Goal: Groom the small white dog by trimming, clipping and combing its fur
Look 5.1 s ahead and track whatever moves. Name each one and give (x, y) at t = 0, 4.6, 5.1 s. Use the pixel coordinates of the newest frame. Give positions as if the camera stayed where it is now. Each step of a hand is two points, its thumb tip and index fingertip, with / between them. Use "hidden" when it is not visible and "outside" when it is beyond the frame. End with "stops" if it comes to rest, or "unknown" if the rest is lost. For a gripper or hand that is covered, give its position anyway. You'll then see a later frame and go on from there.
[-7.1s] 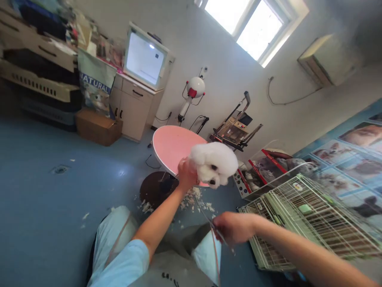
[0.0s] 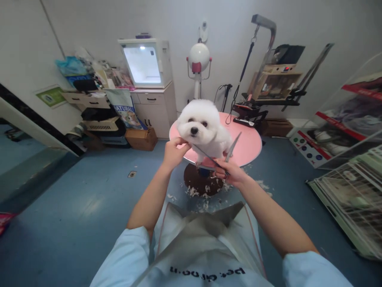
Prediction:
small white dog: (204, 132) hidden (216, 140)
rainbow metal comb: (207, 155) (238, 149) (238, 149)
black electric hair clipper: hidden (248, 187) (229, 202)
right hand: (212, 162)/(209, 165) (252, 178)/(245, 181) (232, 193)/(227, 197)

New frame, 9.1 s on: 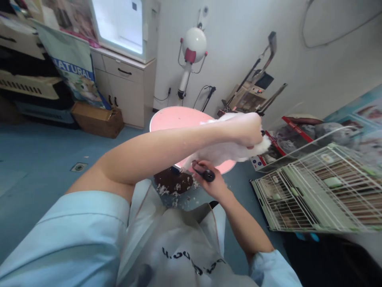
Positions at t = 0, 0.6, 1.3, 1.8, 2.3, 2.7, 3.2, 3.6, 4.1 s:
small white dog: (230, 147) (223, 151) (231, 152) (235, 154) (240, 148) (244, 149) (243, 150) (239, 146) (208, 139)
black electric hair clipper: (204, 171) (267, 165) (206, 183) (202, 193) (197, 177) (201, 181) (228, 177) (213, 179) (247, 169)
left hand: (252, 147)/(249, 146) (247, 141)/(247, 145) (248, 142)/(248, 147) (244, 143)/(244, 151) (236, 144)/(232, 154) (232, 145)/(229, 155) (232, 143)/(234, 154) (225, 149)/(223, 160) (201, 157)/(196, 158)
right hand: (196, 178)/(198, 168) (236, 168)/(244, 152) (201, 183)/(202, 175) (198, 187)/(194, 181) (199, 183)/(192, 177) (200, 181)/(196, 175) (217, 176)/(221, 170) (207, 182)/(210, 177) (236, 170)/(239, 162)

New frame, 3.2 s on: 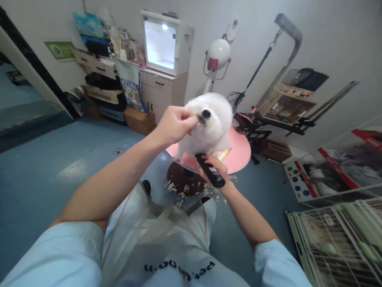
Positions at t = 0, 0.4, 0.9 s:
small white dog: (206, 129) (207, 127) (197, 129)
black electric hair clipper: (209, 171) (198, 172) (231, 164)
left hand: (194, 120)/(192, 130) (189, 128)/(186, 139) (184, 144)/(182, 147)
right hand: (199, 167)/(203, 160) (192, 174)/(195, 169) (216, 162)/(222, 154)

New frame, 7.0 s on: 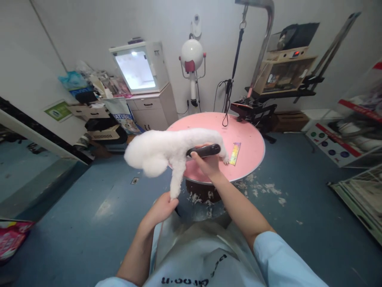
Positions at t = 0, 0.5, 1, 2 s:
black electric hair clipper: (204, 151) (189, 170) (182, 183) (198, 168)
left hand: (175, 202)/(174, 203) (165, 199)/(160, 204) (161, 198)/(155, 206) (157, 199)/(153, 206)
right hand: (193, 155)/(199, 151) (182, 173)/(188, 165) (180, 182)/(177, 174) (200, 172)/(194, 169)

